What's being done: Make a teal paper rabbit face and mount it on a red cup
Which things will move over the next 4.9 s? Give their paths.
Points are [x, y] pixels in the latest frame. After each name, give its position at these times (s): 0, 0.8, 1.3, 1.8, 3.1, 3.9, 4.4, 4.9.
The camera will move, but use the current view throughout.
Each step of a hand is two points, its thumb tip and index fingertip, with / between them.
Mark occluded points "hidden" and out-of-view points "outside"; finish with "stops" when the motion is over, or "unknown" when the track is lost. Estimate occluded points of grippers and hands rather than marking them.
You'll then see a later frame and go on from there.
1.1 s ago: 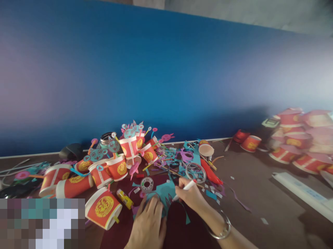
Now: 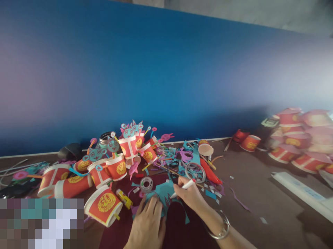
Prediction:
white marker with red end: [184, 187] [185, 188] [185, 187] [184, 187] [185, 185] [169, 184] [175, 185] [170, 190]
left hand: [158, 216]/[165, 208] [159, 216]/[165, 207] [161, 214]/[166, 202] [167, 217]/[166, 211] [162, 219]/[164, 212] [165, 222]/[169, 214] stops
right hand: [175, 186]/[181, 191] [177, 188]/[181, 191] [174, 183]/[180, 189] [174, 184]/[180, 189] [175, 182]/[182, 189] [160, 181]/[165, 187] [165, 181]/[169, 187] [160, 186]/[166, 192]

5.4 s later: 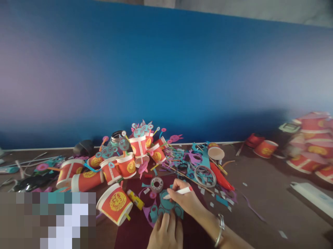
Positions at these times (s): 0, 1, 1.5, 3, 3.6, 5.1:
white marker with red end: [179, 192] [181, 192] [182, 193] [185, 189] stops
right hand: [168, 189]/[175, 195] [172, 188]/[177, 194] [174, 190]/[179, 195] [176, 187]/[181, 192] [175, 185]/[180, 192] [178, 189]/[182, 192]

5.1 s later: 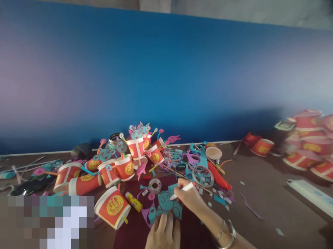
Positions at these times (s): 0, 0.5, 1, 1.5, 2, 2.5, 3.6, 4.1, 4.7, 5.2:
right hand: [176, 190]/[179, 193] [173, 184]/[179, 191] [174, 189]/[179, 193] [174, 192]/[178, 196] stops

